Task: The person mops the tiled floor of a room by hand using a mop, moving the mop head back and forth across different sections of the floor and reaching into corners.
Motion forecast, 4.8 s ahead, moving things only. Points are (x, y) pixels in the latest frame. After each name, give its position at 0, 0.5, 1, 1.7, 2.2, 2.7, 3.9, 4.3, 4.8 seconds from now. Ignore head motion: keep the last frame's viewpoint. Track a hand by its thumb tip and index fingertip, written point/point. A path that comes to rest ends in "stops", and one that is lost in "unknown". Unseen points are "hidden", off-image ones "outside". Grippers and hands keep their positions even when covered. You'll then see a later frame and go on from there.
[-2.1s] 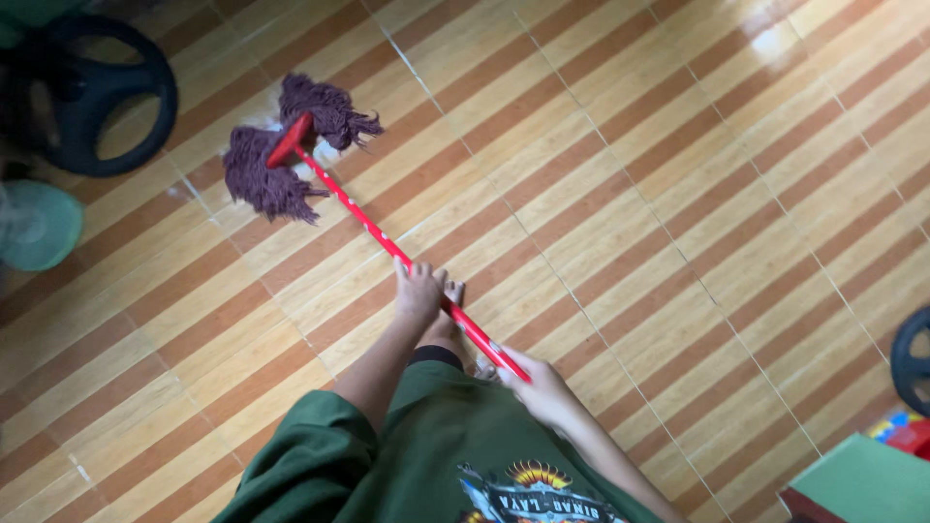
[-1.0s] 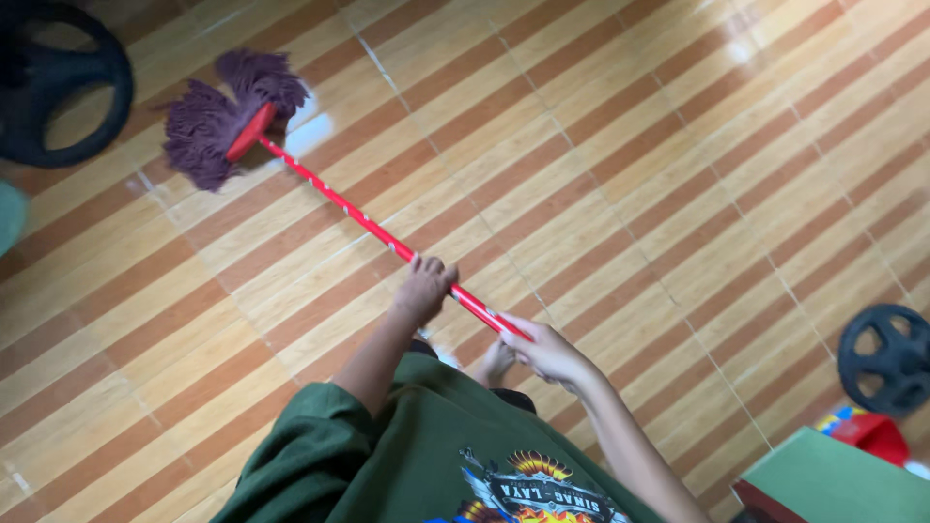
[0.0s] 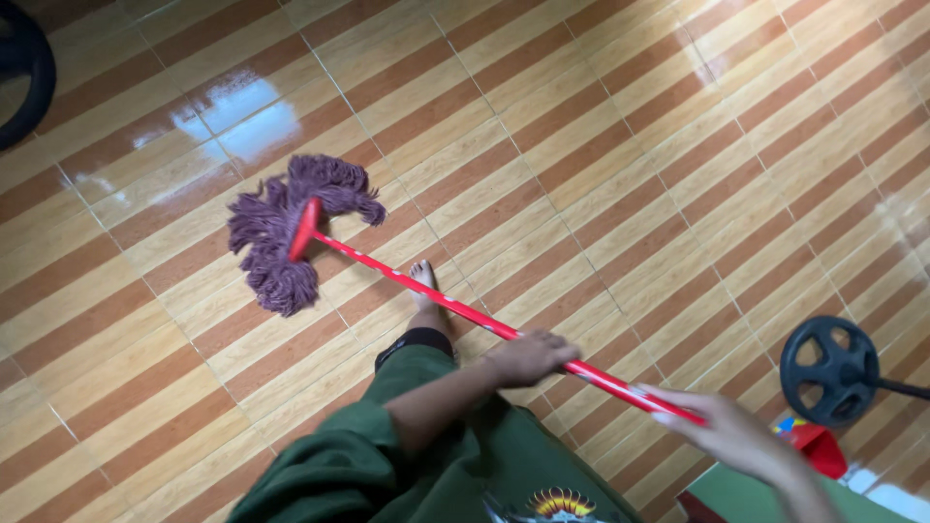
red-handled mop with purple yarn head: (440, 299) (276, 203) (404, 225) (539, 220) (252, 339) (234, 352) (466, 283) (291, 431) (297, 437)
left hand: (566, 367)/(571, 360) (376, 254)/(374, 239) (519, 266)/(513, 263) (693, 188)/(665, 184) (399, 299)/(383, 287) (382, 314)/(376, 300) (553, 229)/(524, 231) (400, 365)/(377, 359) (396, 372)/(400, 365)
right hand: (651, 417)/(640, 388) (430, 280)/(424, 259) (606, 297)/(578, 257) (806, 173)/(755, 146) (430, 317)/(399, 294) (417, 324)/(384, 302) (668, 174)/(655, 144) (451, 355)/(449, 333) (449, 369)/(447, 349)

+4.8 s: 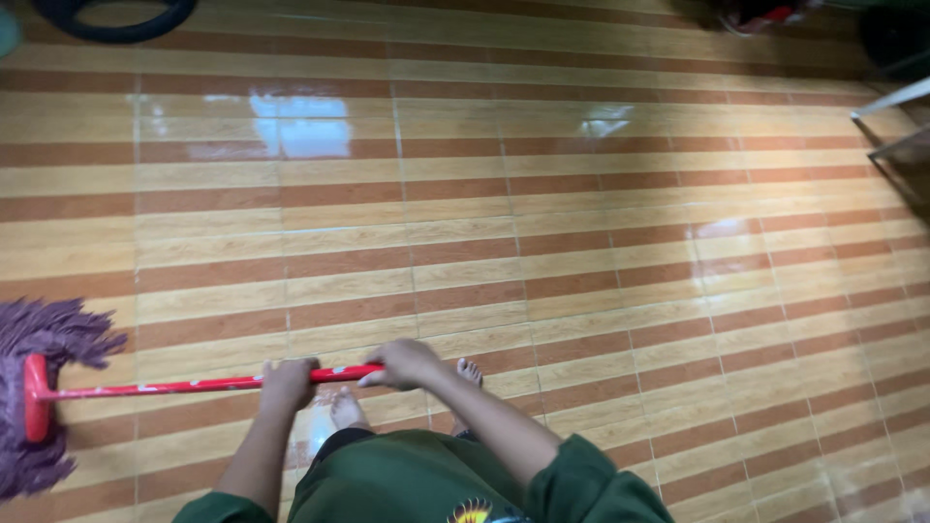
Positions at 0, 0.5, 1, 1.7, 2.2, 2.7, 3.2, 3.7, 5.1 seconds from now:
red-handled mop with purple yarn head: (182, 386) (437, 342) (441, 334) (83, 471) (197, 420) (517, 376) (560, 376) (295, 319) (626, 453)
left hand: (311, 380)/(319, 375) (579, 332)/(565, 324) (549, 313)/(542, 302) (230, 464)/(223, 449) (334, 398)/(341, 385) (653, 402)/(661, 383) (708, 431)/(710, 419) (400, 370)/(412, 364) outside
right hand: (363, 389)/(371, 372) (644, 307)/(649, 308) (619, 268)/(625, 276) (271, 483)/(286, 453) (396, 404)/(410, 387) (756, 422)/(764, 412) (809, 470)/(820, 466) (466, 406)/(475, 401) outside

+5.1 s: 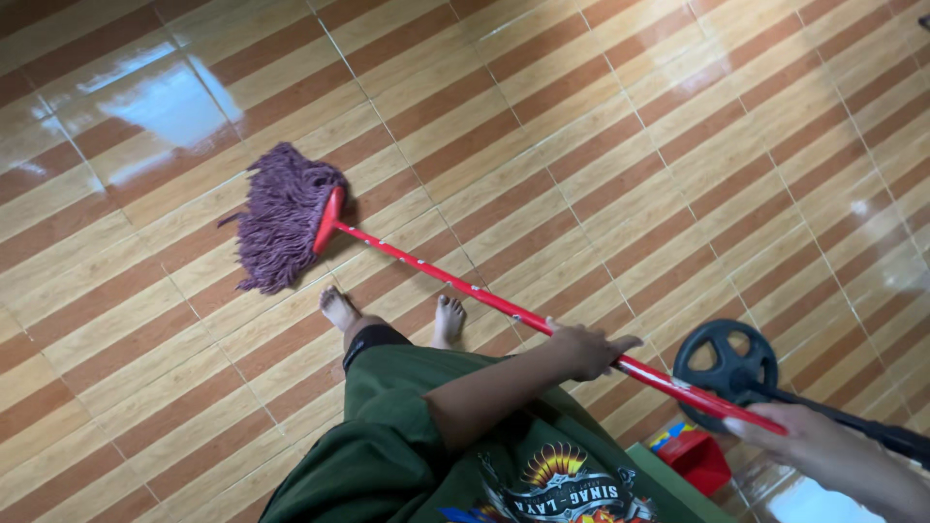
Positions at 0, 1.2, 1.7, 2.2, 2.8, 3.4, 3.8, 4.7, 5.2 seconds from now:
red-handled mop with purple yarn head: (487, 298) (100, 66) (279, 175) (489, 338) (368, 216) (221, 38) (325, 97) (524, 256) (420, 43)
left hand: (613, 368)/(639, 337) (237, 196)/(219, 144) (369, 250)/(354, 218) (500, 368)/(507, 356) (398, 270)/(393, 235) (314, 159)/(304, 113) (403, 192)/(392, 154) (537, 312)/(530, 270) (465, 136)/(459, 99)
right hand: (728, 421)/(736, 433) (246, 191)/(266, 202) (442, 294)/(459, 311) outside (521, 383)/(517, 406) (321, 148)/(324, 166) (465, 210)/(460, 229) (704, 486)/(692, 507) (522, 171)/(518, 185)

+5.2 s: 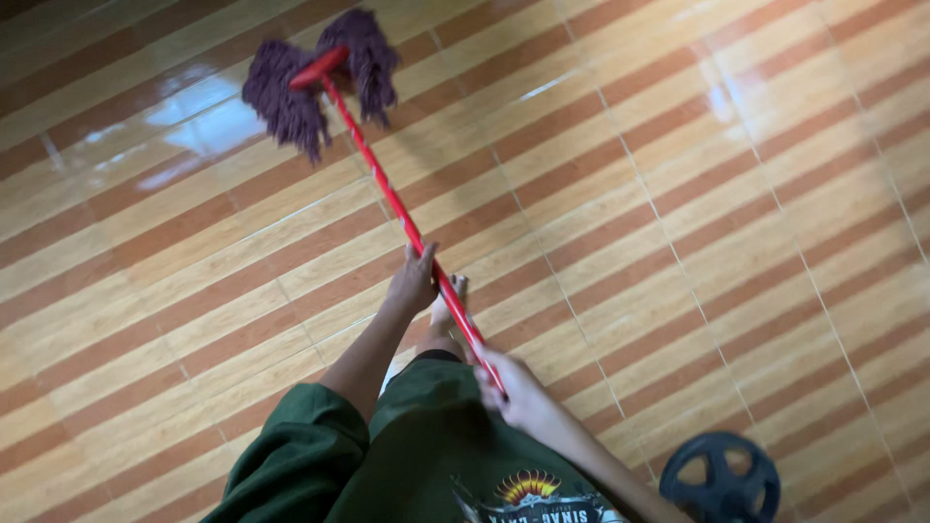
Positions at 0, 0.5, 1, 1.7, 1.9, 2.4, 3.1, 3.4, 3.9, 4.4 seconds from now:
red-handled mop with purple yarn head: (392, 198) (404, 123) (603, 294) (614, 272) (580, 199) outside (655, 144) (747, 263) (809, 308) (739, 155)
left hand: (438, 281)/(434, 244) (485, 235)/(476, 188) (688, 416)/(663, 384) (635, 299)/(610, 284) (602, 223)/(588, 233) (543, 52)/(545, 72) (674, 181)/(654, 201) (808, 301)/(769, 337) (818, 332)/(816, 346) (739, 192)/(738, 208)
right hand: (482, 350)/(476, 363) (509, 233)/(502, 254) (805, 483)/(776, 490) outside (727, 405)/(706, 432) (583, 116)/(574, 141) (839, 318)/(807, 337) outside/(912, 514) outside (929, 353)/(901, 371)

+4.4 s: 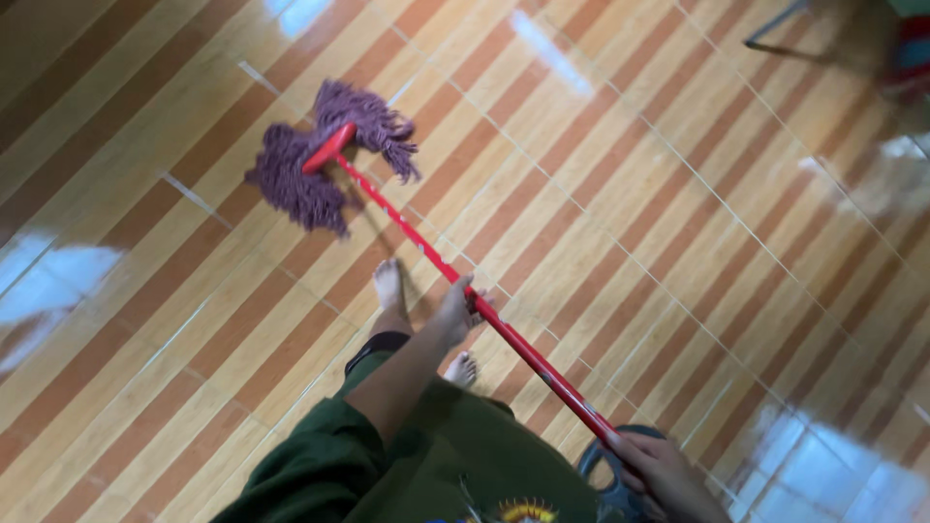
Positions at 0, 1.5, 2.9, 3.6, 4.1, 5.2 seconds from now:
red-handled mop with purple yarn head: (440, 264) (522, 268) outside (545, 190) (544, 218) outside
left hand: (470, 282)/(479, 294) (559, 287)/(559, 298) (393, 90)/(361, 85) (570, 223)/(559, 231) (569, 235)/(559, 245) (458, 59)/(437, 57)
right hand: (618, 439)/(606, 459) (720, 421)/(700, 432) (403, 86)/(401, 111) (749, 329)/(731, 344) (730, 399)/(717, 411) (458, 31)/(464, 61)

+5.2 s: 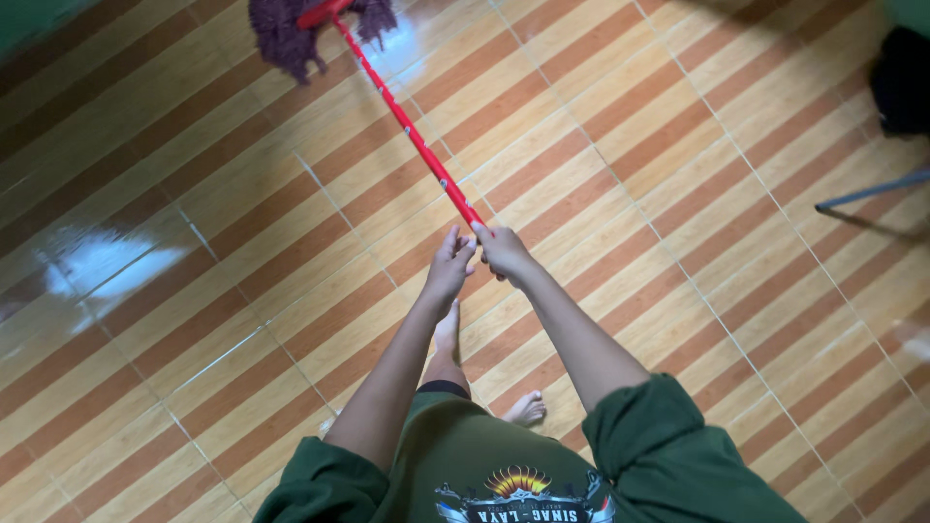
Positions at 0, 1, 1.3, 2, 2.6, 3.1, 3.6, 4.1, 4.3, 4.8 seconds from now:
red-handled mop with purple yarn head: (395, 110) (624, 440) (594, 372) (456, 89) (437, 104) (444, 224) (427, 306) (412, 70) outside (463, 75)
left hand: (471, 244)/(456, 228) (615, 446)/(611, 449) (593, 392)/(588, 388) (512, 196)/(521, 201) (487, 228)/(477, 216) (501, 399)/(484, 381) outside/(445, 505) (429, 237)/(424, 237) (427, 108)/(424, 114) (526, 253)/(496, 231)
right hand: (476, 222)/(477, 246) outside outside (523, 200)/(514, 229) (524, 258)/(489, 213) (497, 383)/(481, 376) outside/(449, 495) (438, 245)/(418, 215) (444, 135)/(422, 99) (520, 247)/(500, 231)

